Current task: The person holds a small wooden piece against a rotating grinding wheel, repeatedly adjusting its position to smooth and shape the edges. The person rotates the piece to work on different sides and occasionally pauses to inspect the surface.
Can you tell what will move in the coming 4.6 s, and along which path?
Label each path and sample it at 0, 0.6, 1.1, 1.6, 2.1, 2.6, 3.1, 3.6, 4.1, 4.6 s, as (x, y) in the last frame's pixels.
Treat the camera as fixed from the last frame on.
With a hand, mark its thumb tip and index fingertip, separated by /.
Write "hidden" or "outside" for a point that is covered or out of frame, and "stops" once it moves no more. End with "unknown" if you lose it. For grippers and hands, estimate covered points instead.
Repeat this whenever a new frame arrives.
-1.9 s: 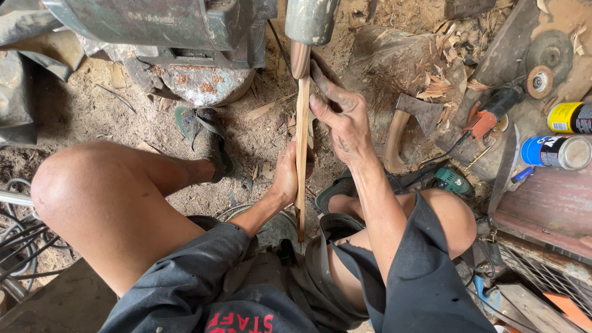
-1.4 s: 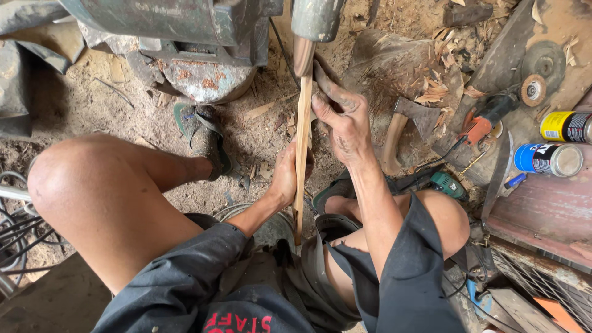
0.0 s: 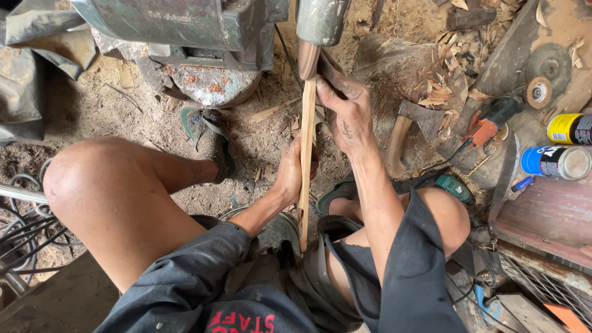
long pale wooden sheath: (306, 148) (308, 151) (350, 145) (407, 127) (368, 135) (380, 101) (361, 33) (320, 87) (321, 90) (317, 96)
left hand: (297, 134)/(310, 152) (300, 123)/(313, 140) (324, 137)/(324, 130) (328, 148)/(337, 153) (347, 150)/(356, 132) (332, 147)/(347, 146) (334, 133)/(339, 111) (312, 102)/(318, 94) (291, 90)/(315, 95) (270, 88)/(309, 104)
right hand: (319, 88)/(317, 65) (324, 70)/(317, 66) (402, 99)/(393, 85) (451, 143)/(483, 120) (399, 193)/(396, 178) (428, 71)/(391, 57) (389, 0)/outside outside outside (333, 1)/(322, 2)

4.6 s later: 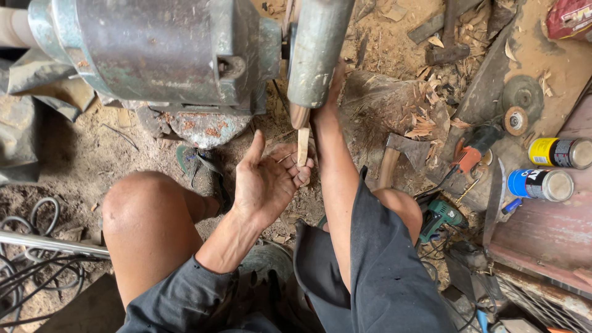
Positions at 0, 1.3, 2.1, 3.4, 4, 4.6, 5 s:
long pale wooden sheath: (303, 136) (294, 134) (290, 121) (296, 132) (292, 131) (299, 130) (301, 133)
left hand: (257, 134)/(296, 148) (286, 149)/(292, 147) (281, 142)/(287, 139) (285, 159)/(297, 135) (282, 175)/(293, 157) (284, 160)/(299, 142) (286, 154)/(299, 135)
right hand: (315, 47)/(305, 47) (307, 41)/(293, 52) (304, 38)/(292, 28) (306, 44)/(293, 51) (305, 65)/(295, 53) (320, 55)/(300, 58) (320, 45)/(301, 54)

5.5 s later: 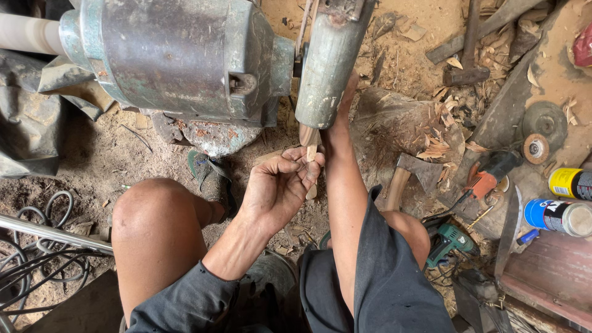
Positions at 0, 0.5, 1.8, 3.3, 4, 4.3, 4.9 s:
long pale wooden sheath: (312, 151) (306, 152) (313, 149) (308, 151) (313, 153) (310, 151) (339, 123)
left hand: (296, 165)/(306, 151) (289, 179)/(302, 173) (293, 156)/(306, 146) (299, 179)/(302, 179) (285, 154)/(306, 154) (290, 162)/(301, 165) (316, 210)/(310, 199)
right hand: (335, 60)/(319, 65) (319, 83)/(313, 83) (335, 67)/(322, 69) (322, 89)/(314, 88) (334, 73)/(320, 75) (332, 78)/(319, 78) (347, 111)/(353, 87)

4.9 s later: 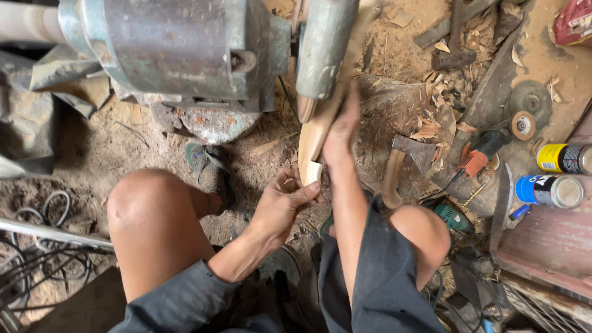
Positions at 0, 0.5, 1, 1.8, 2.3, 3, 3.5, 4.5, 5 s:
long pale wooden sheath: (333, 100) (343, 79) (302, 121) (304, 124) (302, 122) (337, 79) (312, 117) (304, 124) (302, 125)
left hand: (315, 184)/(308, 175) (313, 159)/(313, 150) (299, 129)/(306, 132) (304, 156)/(303, 156) (300, 166)/(299, 165) (308, 175)/(301, 152) (317, 153)/(308, 134) (313, 154)/(306, 141) (309, 166)/(298, 148)
right hand: (340, 88)/(345, 66) (369, 71)/(351, 53) (327, 59)/(318, 40) (321, 72)/(316, 59) (317, 86)/(315, 70) (348, 68)/(356, 47) (350, 57)/(356, 30) (334, 64)/(333, 47) (326, 77)/(325, 59)

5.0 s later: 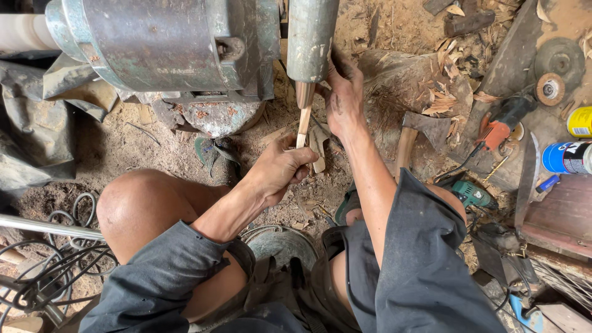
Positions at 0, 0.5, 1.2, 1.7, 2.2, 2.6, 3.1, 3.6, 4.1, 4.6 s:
long pale wooden sheath: (305, 115) (341, 78) (312, 115) (304, 118) (304, 115) (304, 114) (303, 111) (345, 71) (311, 113) (307, 113)
left hand: (314, 156)/(304, 139) (319, 176)/(301, 149) (327, 129)/(321, 115) (319, 136)/(313, 124) (317, 147)/(312, 137) (315, 152)/(310, 143) (311, 161)/(305, 151) (333, 167)/(306, 147) (322, 142)/(314, 123) (318, 152)/(313, 138)
right hand: (326, 61)/(326, 41) (353, 75)/(345, 60) (357, 27)/(355, 1) (338, 39)/(335, 19) (330, 54)/(328, 36) (326, 61)/(325, 43) (321, 68)/(319, 50) (362, 86)/(343, 73) (336, 55)/(337, 29) (323, 65)/(325, 41)

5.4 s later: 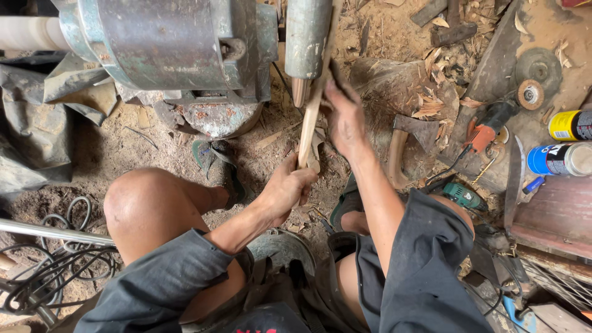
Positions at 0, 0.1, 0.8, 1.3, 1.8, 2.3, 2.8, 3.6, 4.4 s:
long pale wooden sheath: (318, 88) (324, 80) (307, 113) (303, 115) (314, 116) (307, 118) (310, 118) (306, 116) (328, 90)
left hand: (315, 178)/(312, 165) (318, 169)/(314, 156) (316, 156)/(314, 151) (309, 181)/(310, 171) (323, 144)/(322, 137) (316, 153)/(315, 146) (314, 172)/(311, 162) (317, 152)/(313, 143) (321, 163)/(303, 153)
right hand: (325, 87)/(330, 59) (336, 71)/(343, 45) (316, 77)/(320, 52) (311, 102)/(313, 78) (337, 62)/(340, 36) (324, 72)/(322, 51) (330, 89)/(331, 64) (320, 71)/(316, 54) (340, 82)/(341, 57)

